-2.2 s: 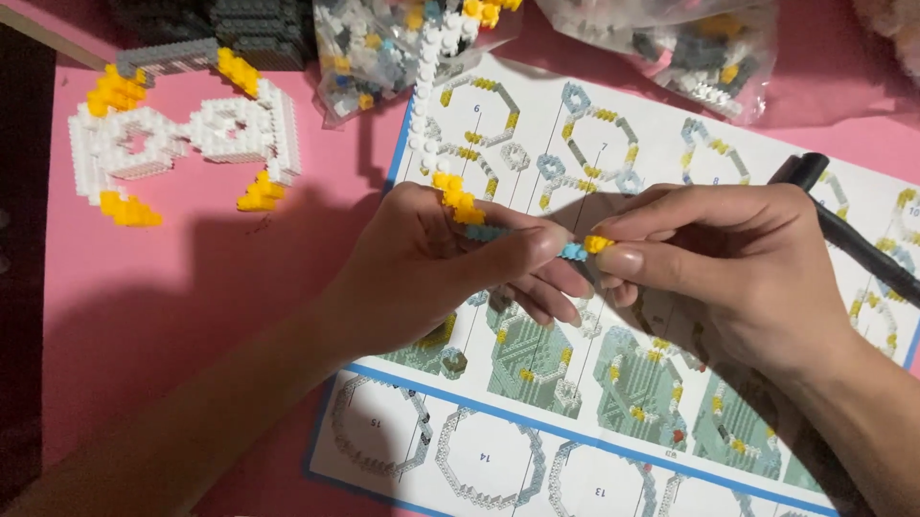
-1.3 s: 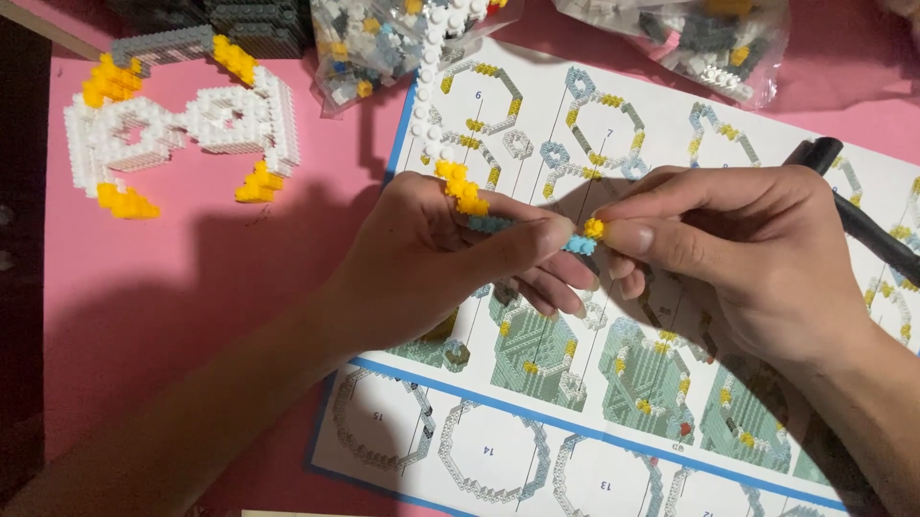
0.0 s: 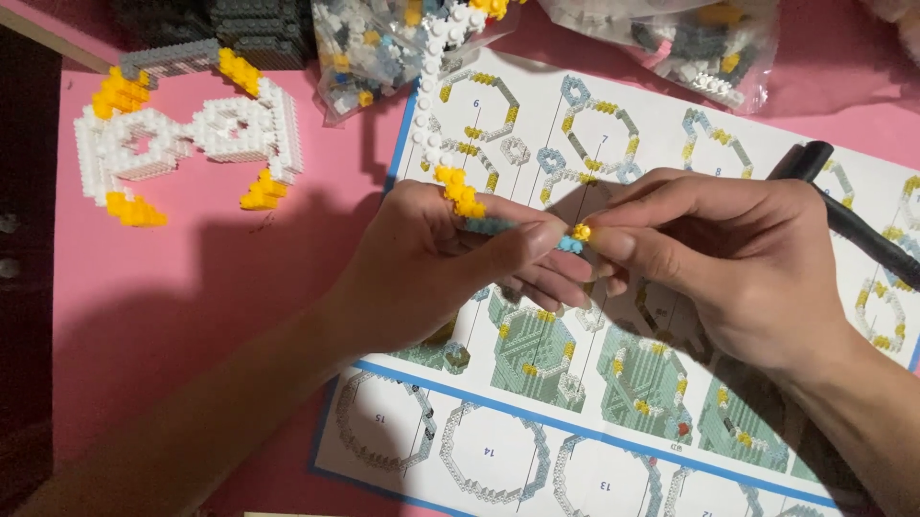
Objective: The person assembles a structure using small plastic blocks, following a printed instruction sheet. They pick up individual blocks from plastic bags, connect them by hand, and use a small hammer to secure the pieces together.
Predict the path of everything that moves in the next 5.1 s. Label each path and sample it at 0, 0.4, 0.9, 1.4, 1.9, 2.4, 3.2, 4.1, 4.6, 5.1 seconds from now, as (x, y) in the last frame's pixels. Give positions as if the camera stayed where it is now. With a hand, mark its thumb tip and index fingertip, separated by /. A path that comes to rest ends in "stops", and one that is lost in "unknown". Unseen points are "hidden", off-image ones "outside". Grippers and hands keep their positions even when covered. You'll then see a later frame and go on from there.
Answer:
curved white, yellow and blue block assembly: (457, 191) (454, 193) (453, 196) (455, 194) (473, 216) (491, 230) (407, 184) (458, 221) (474, 211) (486, 225)
small yellow block: (581, 231) (577, 232) (574, 232) (573, 236) (604, 272) (613, 286) (576, 157) (609, 245) hidden hidden
small yellow block: hidden outside outside (551, 135) (551, 135) (551, 135) (593, 181) (634, 219) (657, 241) (663, 258)
left hand: (533, 230)/(566, 236) (537, 232)/(562, 232) (535, 233)/(559, 234) (535, 236)/(561, 239) (550, 271)/(566, 274) (555, 288)/(576, 284) (513, 197)/(544, 176) (560, 270)/(566, 252) (563, 274)/(563, 253) (562, 286)/(563, 264)
right hand: (624, 239)/(604, 228) (617, 244)/(599, 233) (612, 245)/(595, 233) (613, 247)/(599, 234) (687, 234)/(692, 216) (611, 215)/(595, 148) (592, 210)/(606, 174) (651, 235)/(616, 252) (611, 259)/(605, 274) (617, 275)/(617, 293)

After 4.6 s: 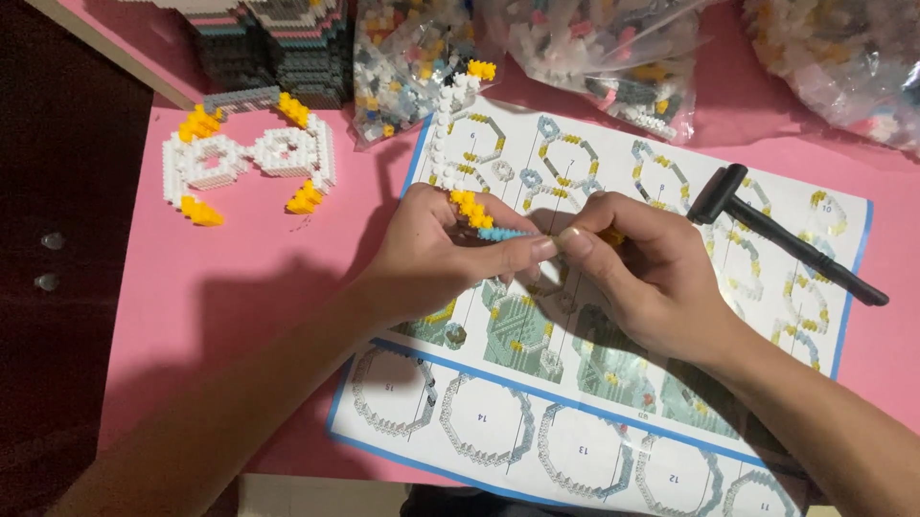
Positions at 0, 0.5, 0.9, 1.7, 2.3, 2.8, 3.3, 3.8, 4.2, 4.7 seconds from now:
curved white, yellow and blue block assembly: (469, 208) (478, 218) (487, 242) (498, 311) (509, 323) (510, 333) (509, 340) (505, 340) stops
small yellow block: hidden hidden hidden (583, 355) (596, 363) (597, 368) (592, 369) (587, 369) (584, 374) (580, 376)
small yellow block: (614, 237) (617, 247) (609, 240) (595, 227) (583, 226) (573, 225) (559, 249) (556, 251) (554, 253) (552, 258)
left hand: (537, 254)/(538, 242) (537, 264)/(539, 251) (438, 122)/(474, 165) (523, 219)/(549, 227) (531, 239)/(550, 241) (531, 238)/(558, 252) (526, 252)/(554, 263) (520, 249)/(549, 263) (522, 253)/(549, 267) (517, 258)/(549, 261)
right hand: (574, 244)/(571, 258) (577, 251)/(579, 270) (592, 253)/(602, 273) (602, 236)/(591, 228) (594, 239)/(580, 231) (598, 226)/(583, 227) (588, 245)/(571, 258) (582, 244)/(564, 254) (580, 249)/(569, 254) (580, 257)/(564, 258)

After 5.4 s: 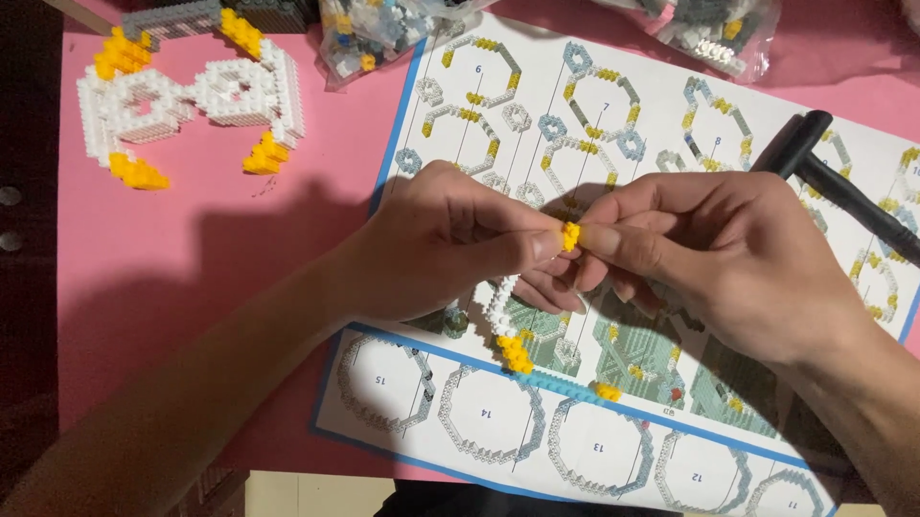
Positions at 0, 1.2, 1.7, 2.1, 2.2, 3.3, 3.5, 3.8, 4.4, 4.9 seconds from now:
curved white, yellow and blue block assembly: (513, 352) (542, 230) (665, 177) (678, 263) (680, 264) (662, 309) (651, 294) (639, 278) (646, 296) (636, 264)
small yellow block: (608, 392) (705, 199) outside (599, 150) (593, 160) hidden hidden hidden hidden (592, 143)
small yellow block: (571, 231) hidden hidden (579, 371) (585, 375) (564, 384) (554, 376) (549, 362) (545, 382) (500, 338)
left hand: (538, 241)/(571, 248) (474, 101)/(516, 122) (510, 141)/(539, 138) (475, 95)/(533, 197) (474, 94)/(531, 196) (569, 212)/(578, 216) (561, 208)/(570, 215) (563, 211)/(566, 217) (566, 214)/(574, 220) (552, 186)/(575, 203)
right hand: (607, 236)/(584, 238) (731, 161)/(646, 179) (691, 149)/(661, 134) (670, 218)/(636, 204) (664, 226)/(629, 213) (636, 276)/(604, 267) (631, 263)/(600, 253) (630, 244)/(612, 240) (633, 251)/(619, 255) (650, 220)/(627, 223)

